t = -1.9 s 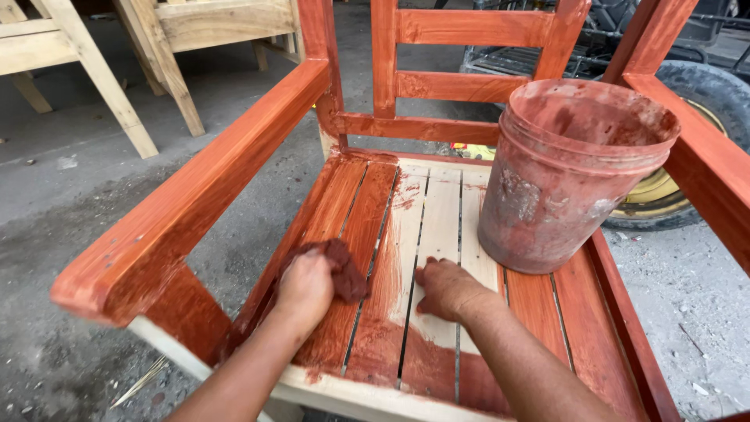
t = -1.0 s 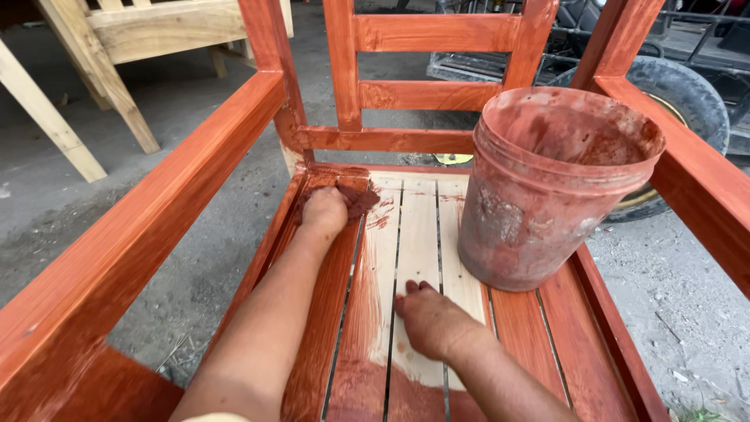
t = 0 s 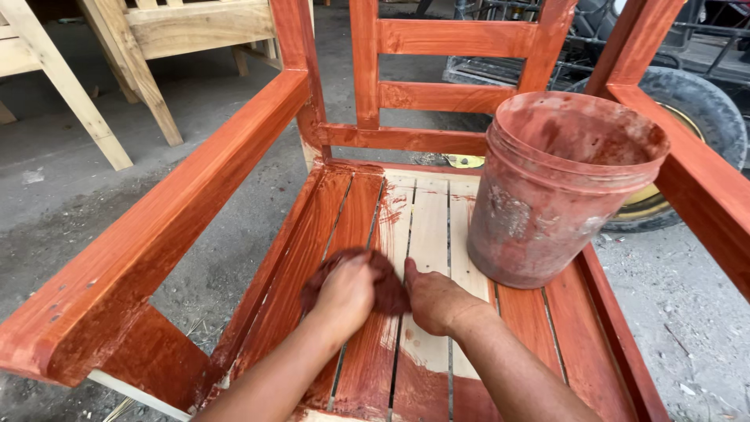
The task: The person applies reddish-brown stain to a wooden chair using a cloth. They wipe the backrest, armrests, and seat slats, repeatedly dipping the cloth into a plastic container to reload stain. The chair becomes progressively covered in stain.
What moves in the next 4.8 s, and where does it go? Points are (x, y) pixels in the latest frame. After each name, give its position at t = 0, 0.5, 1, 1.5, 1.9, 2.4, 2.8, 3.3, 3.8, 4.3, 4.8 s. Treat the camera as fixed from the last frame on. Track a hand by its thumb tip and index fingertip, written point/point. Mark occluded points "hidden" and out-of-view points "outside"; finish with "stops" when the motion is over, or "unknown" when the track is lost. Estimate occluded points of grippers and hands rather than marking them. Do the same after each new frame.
stain-soaked reddish-brown cloth: (373, 275) (412, 193) (416, 192) (382, 184) (399, 188) (378, 188) (403, 241) (392, 275) (418, 187) (397, 223) (384, 343)
left hand: (364, 280)/(377, 274) (411, 166)/(409, 175) (427, 197)/(426, 188) (368, 161)/(378, 171) (430, 194)/(442, 182) (386, 191)/(393, 188) (410, 259)/(418, 253) (399, 301)/(415, 270) (428, 191)/(433, 176) (405, 245)/(420, 229) (390, 392)/(407, 371)
right hand: (430, 298)/(413, 262) (426, 309)/(415, 286) (412, 312)/(412, 299) (431, 311)/(413, 296) (438, 314)/(413, 300) (437, 315)/(411, 293) (462, 226)/(461, 194) (505, 200)/(527, 130) (525, 204)/(530, 148) (544, 214)/(562, 158) (548, 203)/(560, 153)

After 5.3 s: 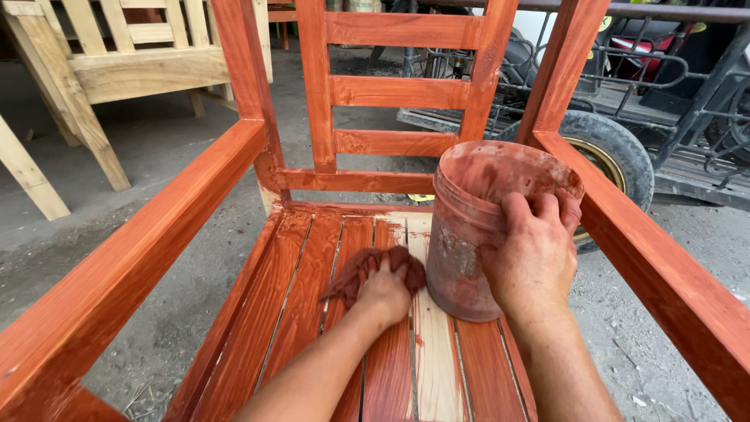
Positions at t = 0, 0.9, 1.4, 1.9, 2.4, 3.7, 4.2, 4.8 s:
stain-soaked reddish-brown cloth: (373, 270) (377, 261) (381, 367) (372, 264) (386, 224) hidden hidden hidden
stained plastic bucket: (492, 229) (495, 231) (495, 230) (492, 229) (493, 229) (494, 227) (430, 253) hidden
left hand: (405, 290)/(405, 264) (403, 288)/(410, 266) outside/(415, 389) (396, 286)/(402, 262) (400, 235)/(411, 220) (469, 164)/(481, 165) (368, 191)/(361, 179) outside
right hand: (490, 253)/(502, 208) (488, 250)/(497, 207) (486, 245)/(495, 204) (485, 253)/(498, 207) (489, 256)/(499, 218) (481, 239)/(532, 199) (440, 286)/(502, 242) outside

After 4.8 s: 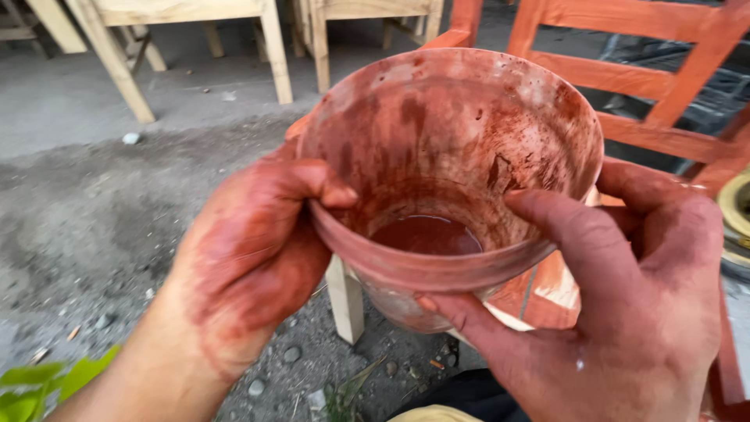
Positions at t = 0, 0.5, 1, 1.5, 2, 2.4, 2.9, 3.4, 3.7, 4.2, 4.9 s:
stain-soaked reddish-brown cloth: hidden (546, 163) (546, 163) (546, 163) (546, 163) (546, 163) (553, 164) (550, 176) (566, 240) (579, 234) (597, 182)
stained plastic bucket: (445, 193) (278, 250) (270, 285) (275, 275) (282, 271) (287, 259) hidden hidden hidden hidden hidden
left hand: (344, 192)/(366, 134) (220, 259)/(237, 205) (225, 278)/(228, 250) (246, 273)/(234, 264) (282, 286)/(253, 265) (436, 260)/(447, 248) (567, 183)/(594, 167) (570, 197)/(591, 188) (550, 280)/(591, 270) (570, 255)/(602, 243) (603, 197)/(618, 182)
right hand: (453, 287)/(525, 192) (338, 297)/(339, 227) (325, 265)/(321, 227) (323, 299)/(316, 280) (374, 290)/(368, 269) (470, 267)/(467, 242) (596, 262)/(613, 251) (633, 278)/(642, 277) (628, 283)/(642, 276) (623, 277)/(636, 266) (618, 290)/(635, 281)

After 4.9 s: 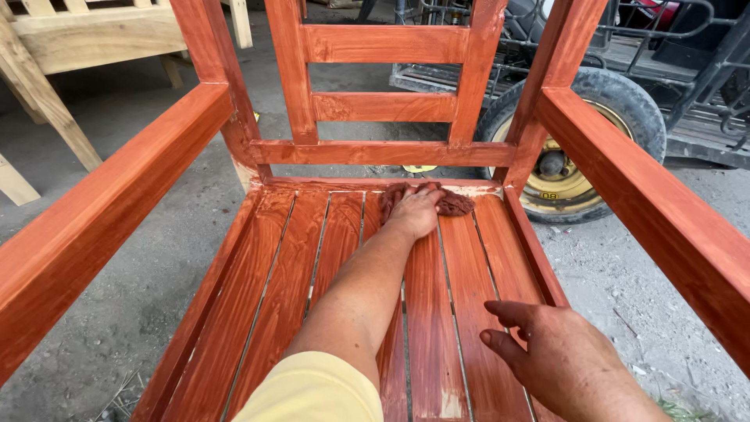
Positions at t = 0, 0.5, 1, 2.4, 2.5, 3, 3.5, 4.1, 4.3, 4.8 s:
stain-soaked reddish-brown cloth: (428, 197) (412, 199) (354, 209) (440, 207) stops
left hand: (438, 209)/(444, 190) (412, 204)/(417, 187) (389, 200)/(388, 182) (502, 200)/(499, 201) (498, 210)/(494, 204) (497, 206)/(502, 198) (501, 233)/(494, 223) (491, 207)/(492, 192) (498, 217)/(493, 208) (495, 217)/(501, 203)
right hand: (488, 335)/(496, 309) (480, 336)/(487, 308) (480, 333)/(486, 306) (470, 335)/(474, 308) (468, 336)/(473, 309) (475, 338)/(479, 307) (469, 344)/(473, 315) (475, 338)/(481, 312) (481, 330)/(494, 324) (498, 316)/(503, 323)

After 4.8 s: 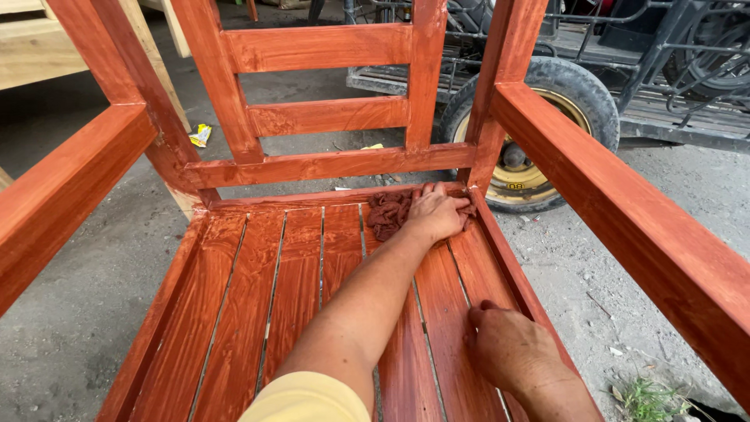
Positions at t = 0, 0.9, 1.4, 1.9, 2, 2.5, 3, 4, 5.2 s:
stain-soaked reddish-brown cloth: (401, 212) (399, 216) (401, 216) (398, 216) (393, 215) (400, 216) (407, 218) (438, 221) (470, 235)
left hand: (462, 217)/(467, 201) (465, 215)/(463, 203) (465, 213)/(460, 200) (461, 207)/(448, 199) (453, 210)/(436, 202) (470, 213)/(464, 202) (475, 248)/(480, 221) (487, 254)/(491, 227) (467, 227)/(476, 224)
right hand: (473, 324)/(479, 329) (480, 321)/(482, 322) (485, 331)/(479, 328) (488, 331)/(484, 330) (485, 330)/(483, 330) (480, 330)/(485, 329) (483, 323)/(485, 327) (528, 302)/(523, 282) (529, 316)/(527, 285)

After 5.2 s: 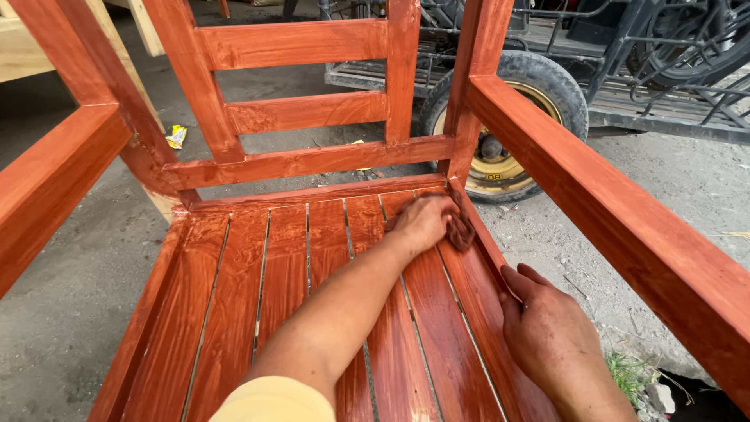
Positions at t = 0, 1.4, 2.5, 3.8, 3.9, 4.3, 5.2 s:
stain-soaked reddish-brown cloth: (451, 225) (503, 361) (470, 313) (473, 313) (490, 366) (489, 315) (421, 200)
left hand: (448, 217)/(456, 214) outside (480, 360)/(509, 341) (509, 385)/(535, 373) outside (503, 341)/(521, 329) (464, 227)/(452, 196)
right hand: (509, 297)/(506, 269) (544, 306)/(538, 274) (514, 300)/(517, 262) (523, 310)/(522, 277) (523, 313)/(522, 280) (524, 316)/(522, 282) (501, 323)/(507, 290)

